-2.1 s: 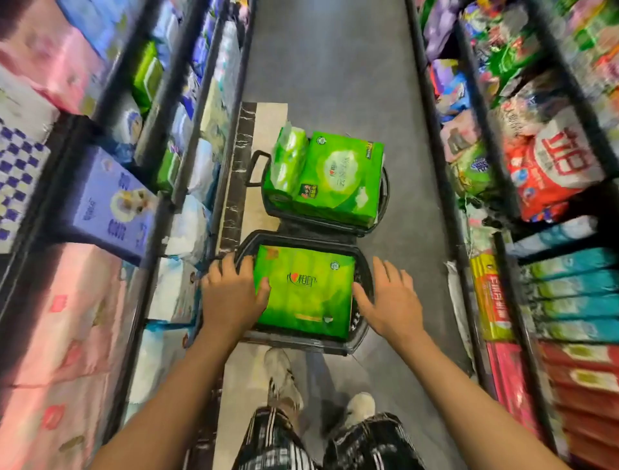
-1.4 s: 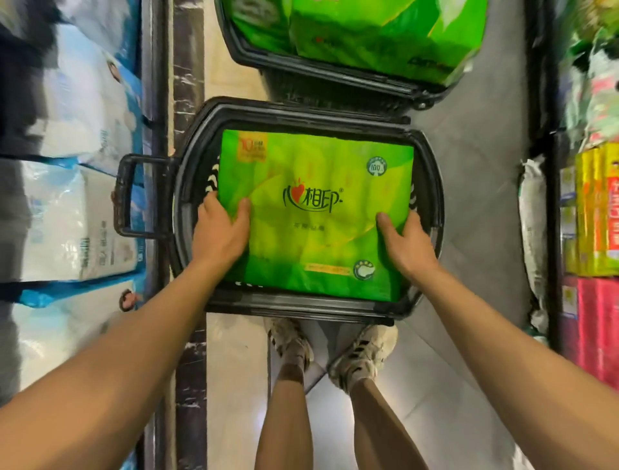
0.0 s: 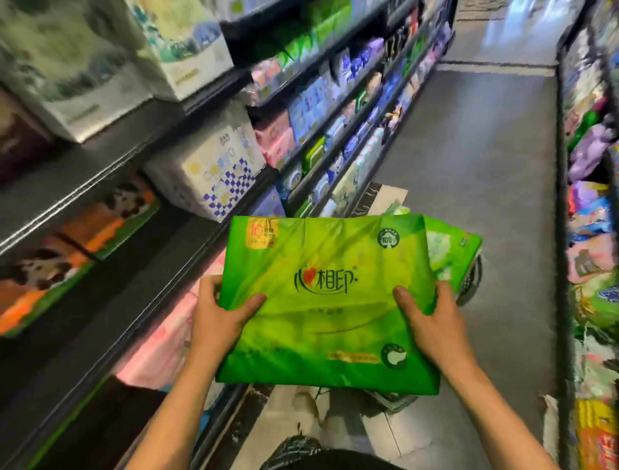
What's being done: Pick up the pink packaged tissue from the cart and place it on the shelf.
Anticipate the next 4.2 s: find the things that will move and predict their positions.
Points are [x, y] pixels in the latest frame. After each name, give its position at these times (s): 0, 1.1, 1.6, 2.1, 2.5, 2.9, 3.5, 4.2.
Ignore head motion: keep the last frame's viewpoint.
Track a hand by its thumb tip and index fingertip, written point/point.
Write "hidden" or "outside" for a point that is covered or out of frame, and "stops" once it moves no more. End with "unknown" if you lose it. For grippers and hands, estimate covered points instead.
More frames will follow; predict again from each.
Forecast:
green tissue 10-pack with yellow-green center: [329, 302] outside outside outside outside outside outside outside
right hand: [392, 287]/[411, 288] outside outside outside outside outside [152, 286]/[175, 244] [386, 270]/[409, 262]

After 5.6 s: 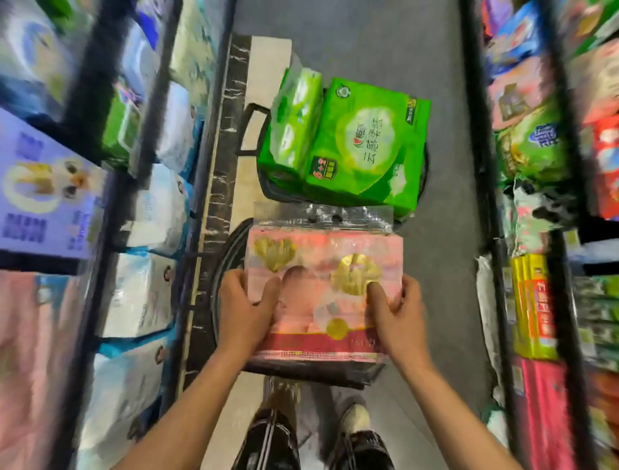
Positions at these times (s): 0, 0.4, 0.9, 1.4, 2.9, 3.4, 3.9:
pink tissue pack with baby picture: [324, 291] [350, 376] hidden hidden hidden hidden hidden
left hand: [275, 278]/[250, 276] [233, 391]/[209, 353] unknown
right hand: [375, 285]/[389, 277] [448, 323]/[466, 278] unknown

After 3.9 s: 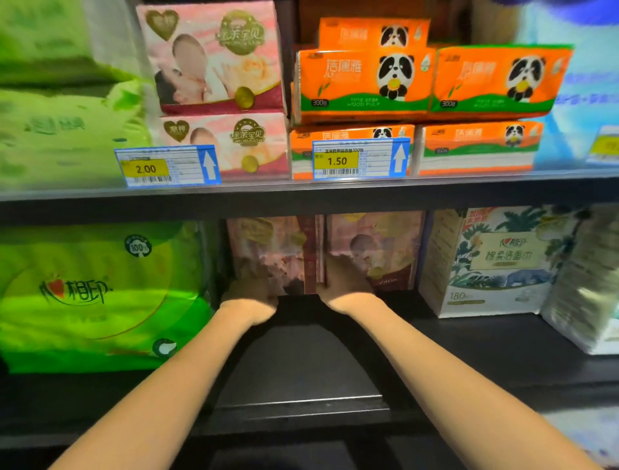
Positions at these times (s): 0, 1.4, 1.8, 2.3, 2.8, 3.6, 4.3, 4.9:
pink tissue pack with baby picture: outside outside outside outside outside outside outside [376, 295]

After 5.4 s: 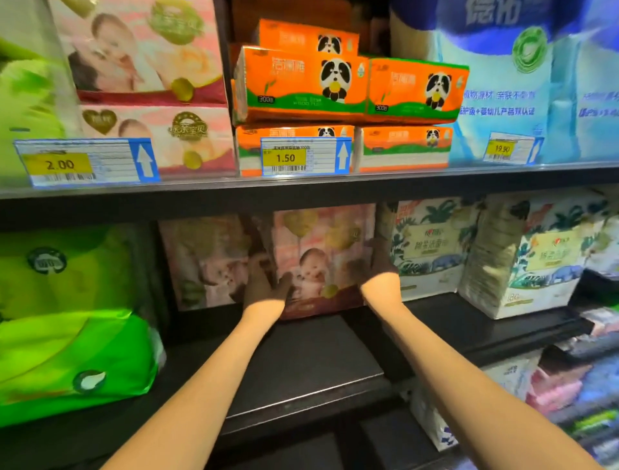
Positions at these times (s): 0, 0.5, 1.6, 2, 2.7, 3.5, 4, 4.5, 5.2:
pink tissue pack with baby picture: outside outside outside outside outside outside outside outside [225, 297]
left hand: [293, 276]/[271, 261] [294, 279]/[278, 255] outside outside outside outside outside [345, 457]/[316, 429] [175, 318]/[158, 311]
right hand: [363, 273]/[364, 263] [358, 289]/[371, 305] outside outside outside outside outside outside/[522, 469] [262, 322]/[282, 307]

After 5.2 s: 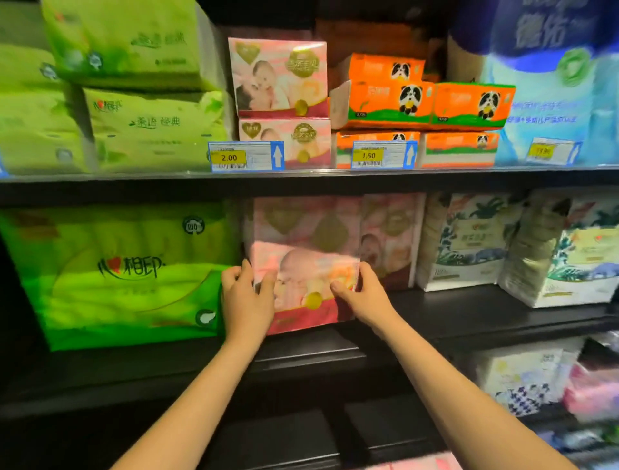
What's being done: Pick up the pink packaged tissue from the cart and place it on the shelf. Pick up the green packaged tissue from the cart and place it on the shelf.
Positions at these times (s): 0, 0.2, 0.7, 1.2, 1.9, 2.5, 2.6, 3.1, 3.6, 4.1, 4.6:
pink tissue pack with baby picture: [305, 262] [301, 262] [295, 256] [289, 250] [285, 254] stops
left hand: [269, 274]/[254, 270] [279, 284]/[249, 266] [291, 290]/[260, 267] [286, 276]/[275, 284] [293, 301]/[272, 288] outside outside unknown
right hand: [330, 284]/[345, 276] [328, 283]/[345, 284] [330, 277]/[346, 278] [315, 280]/[327, 286] [374, 300]/[388, 279] outside unknown

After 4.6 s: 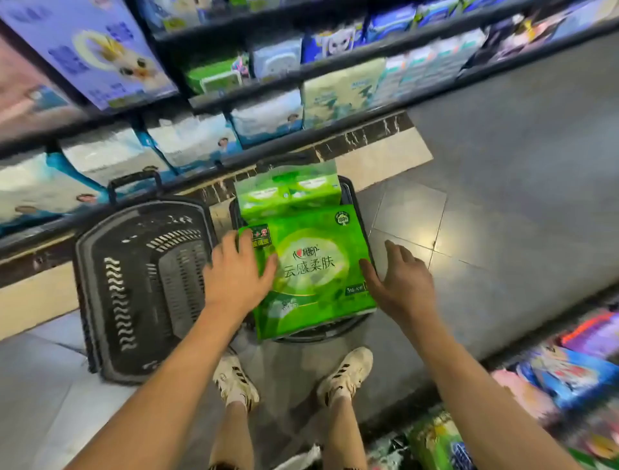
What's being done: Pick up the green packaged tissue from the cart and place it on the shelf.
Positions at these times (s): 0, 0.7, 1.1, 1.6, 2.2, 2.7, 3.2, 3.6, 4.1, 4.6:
green 6+2 tissue pack with white oval: [309, 269] [309, 266] [304, 235] [212, 280] outside outside outside outside outside outside
left hand: [275, 255]/[247, 234] [263, 265]/[248, 274] [200, 238]/[178, 239] outside unknown
right hand: [363, 260]/[387, 249] [355, 249]/[369, 261] [390, 222]/[405, 241] [378, 325]/[411, 312] outside unknown

